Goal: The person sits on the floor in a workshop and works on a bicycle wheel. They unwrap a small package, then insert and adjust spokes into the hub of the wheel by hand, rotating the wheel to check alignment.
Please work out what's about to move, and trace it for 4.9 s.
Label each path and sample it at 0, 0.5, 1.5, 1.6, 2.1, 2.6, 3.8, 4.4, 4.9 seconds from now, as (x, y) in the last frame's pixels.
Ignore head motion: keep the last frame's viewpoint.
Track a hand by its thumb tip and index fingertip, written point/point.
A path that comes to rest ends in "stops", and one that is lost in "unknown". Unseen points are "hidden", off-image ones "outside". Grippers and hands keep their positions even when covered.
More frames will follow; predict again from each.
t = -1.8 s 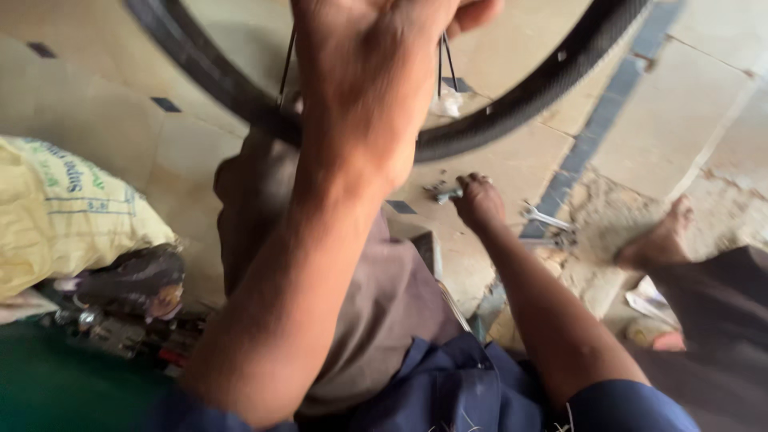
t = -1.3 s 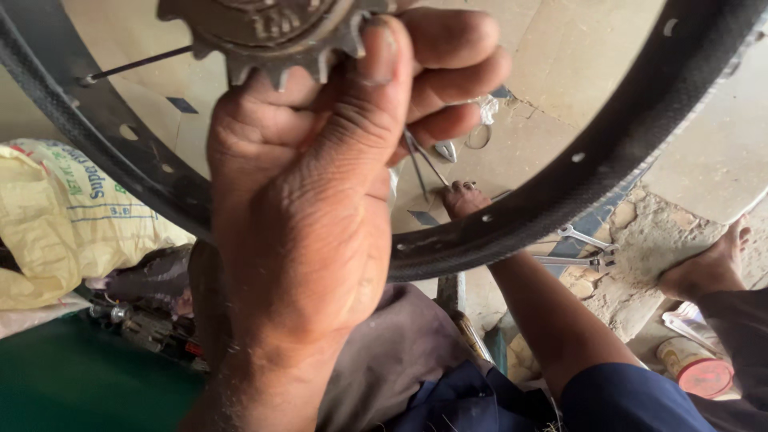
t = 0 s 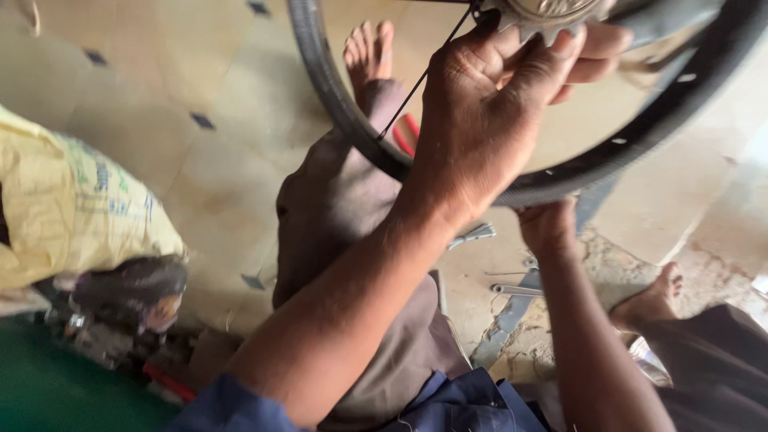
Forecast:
small black bicycle wheel with sprocket: (534, 18) (570, 195) (496, 228) (499, 232) (526, 253) (520, 253) (513, 267) (461, 288) (476, 299)
left hand: (566, 39)/(591, 34) (573, 240)/(593, 229) (513, 262)/(528, 253) (514, 268)/(529, 256) (526, 304)/(548, 279) (516, 307)/(534, 283) (484, 307)/(504, 285) (376, 302)/(423, 276) (416, 323)/(431, 298)
right hand: (554, 156)/(529, 147) (667, 285)/(669, 273) (606, 282)/(619, 265) (613, 281)/(629, 269) (651, 334)/(656, 311) (635, 352)/(638, 324) (583, 375)/(636, 331) outside/(568, 421) outside/(591, 405)

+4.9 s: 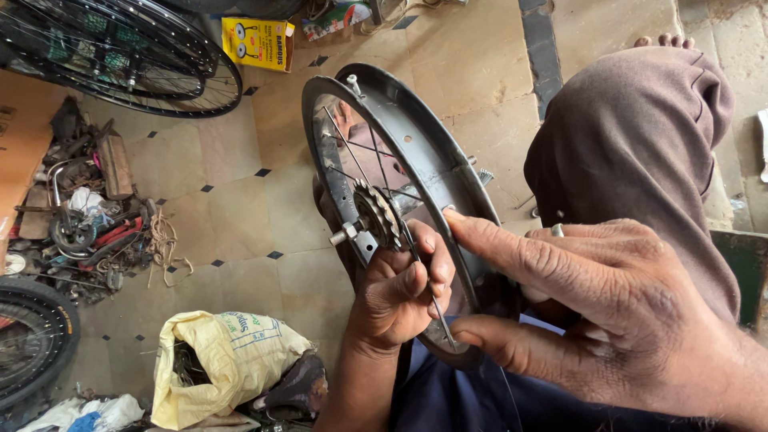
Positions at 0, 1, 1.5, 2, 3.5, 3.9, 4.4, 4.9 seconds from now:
small black bicycle wheel with sprocket: (402, 214) (490, 172) (511, 166) (512, 163) (581, 131) (589, 123) stops
left hand: (412, 267)/(427, 246) (541, 212)/(539, 214) (559, 209)/(557, 211) (560, 207)/(558, 194) (658, 169)/(651, 165) (673, 163)/(668, 161) (678, 158)/(677, 164) (671, 161)/(671, 164)
right hand: (475, 353)/(462, 212) (649, 183)/(681, 118) (580, 263)/(587, 250) (578, 265)/(587, 247) outside outside outside outside

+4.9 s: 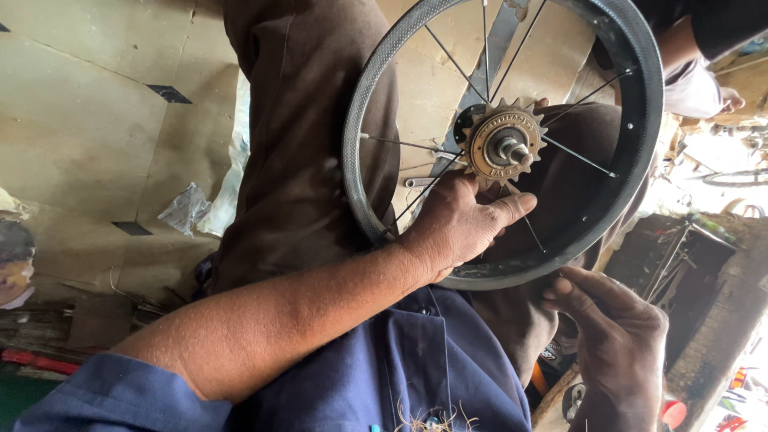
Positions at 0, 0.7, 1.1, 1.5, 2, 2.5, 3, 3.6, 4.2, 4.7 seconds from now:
small black bicycle wheel with sprocket: (503, 140) (503, 138) (512, 132) (537, 114) (521, 124) (453, 146) (446, 146) (443, 152) (462, 154) (458, 154)
left hand: (532, 202)/(520, 201) (537, 200)/(524, 203) (543, 197)/(525, 194) (570, 192)/(553, 170) (556, 190)/(537, 167) (511, 196)/(494, 201) (504, 191)/(482, 201) (500, 199)/(476, 195) (510, 202)/(492, 203) (506, 208)/(492, 204)
right hand: (566, 288)/(567, 269) (551, 274)/(554, 260) (561, 265)/(562, 250) (577, 261)/(573, 244) (557, 256)/(555, 243) (519, 276)/(511, 265) (510, 280)/(503, 269) (505, 284)/(498, 273) (517, 287)/(512, 275) (520, 287)/(514, 274)

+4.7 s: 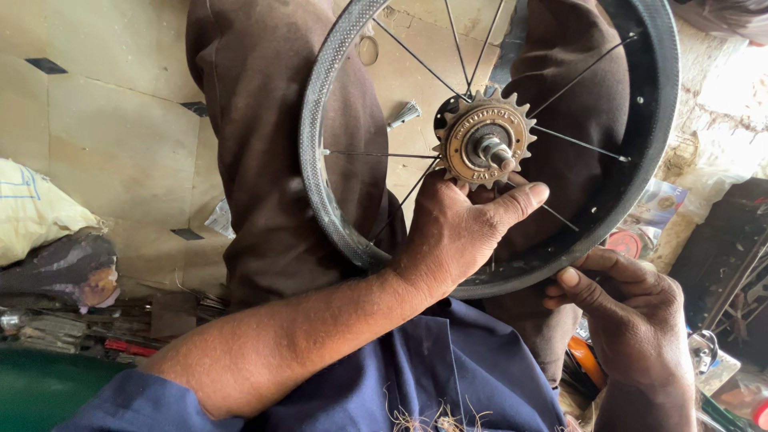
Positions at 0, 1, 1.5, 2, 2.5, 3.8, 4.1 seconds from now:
small black bicycle wheel with sprocket: (487, 134) (465, 137) (471, 136) (464, 139) (465, 139) (494, 141) (497, 138)
left hand: (541, 194)/(525, 190) (481, 225)/(489, 213) (519, 206)/(512, 215) (515, 208)/(503, 212) (490, 224)/(488, 217) (524, 223)/(506, 212) (532, 219)/(517, 200)
right hand: (568, 277)/(562, 262) (551, 280)/(544, 261) (555, 279)/(549, 262) (551, 279)/(544, 261) (552, 280)/(547, 263) (570, 287)/(569, 271) (575, 288)/(574, 269)

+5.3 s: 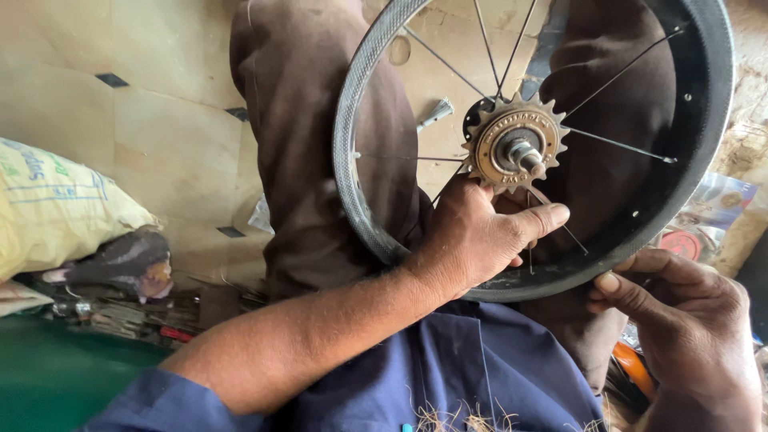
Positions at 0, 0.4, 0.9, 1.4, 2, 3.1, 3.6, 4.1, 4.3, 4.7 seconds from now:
small black bicycle wheel with sprocket: (528, 136) (518, 135) (518, 137) (514, 134) (515, 137) (509, 129) (540, 136) (529, 136) (527, 149) (536, 141)
left hand: (562, 214)/(545, 198) (557, 212)/(536, 209) (581, 197)/(542, 220) (582, 191)/(557, 207) (581, 206)/(564, 210) (515, 197)/(530, 204) (513, 241)/(510, 236) (503, 236)/(501, 236) (498, 242)/(495, 242) (508, 233)/(501, 238)
right hand: (606, 284)/(604, 267) (597, 279)/(596, 266) (601, 283)/(601, 269) (598, 282)/(597, 267) (629, 274)/(621, 263) (524, 234)/(531, 216) (570, 243)/(577, 228) (561, 248)/(560, 235) (552, 258)/(552, 242) (556, 250)/(563, 237)

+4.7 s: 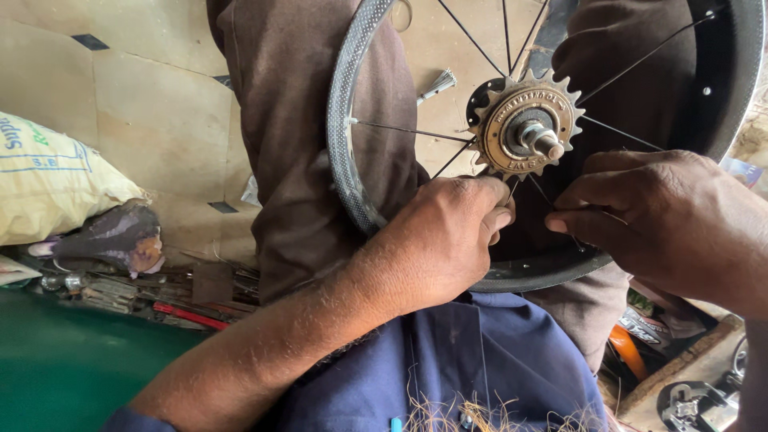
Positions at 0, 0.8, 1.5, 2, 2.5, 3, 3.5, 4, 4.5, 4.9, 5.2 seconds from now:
small black bicycle wheel with sprocket: (536, 120) (524, 120) (529, 120) (529, 116) (520, 119) (525, 115) (534, 114) (526, 116) (499, 114) (489, 114) (488, 112)
small silver spoke nipple: hidden hidden hidden (699, 214) (726, 216) (661, 222) (665, 226) hidden hidden hidden hidden
left hand: (505, 213)/(497, 218) (496, 209)/(487, 217) (532, 231)/(515, 211) (565, 181)/(556, 206) (567, 179)/(548, 210) (578, 173)/(556, 197) (580, 172)/(560, 189) (565, 171)/(550, 170) (541, 171)/(521, 173) (525, 162)/(508, 166) (518, 159)/(506, 169)
right hand: (550, 230)/(557, 217) (540, 226)/(545, 212) (553, 211)/(564, 201) (614, 197)/(612, 181) (741, 233)/(740, 218) (683, 238)/(683, 222) (688, 240)/(679, 227) (692, 231)/(672, 222) (655, 224)/(640, 213) (638, 221)/(626, 206) (635, 220)/(625, 205)

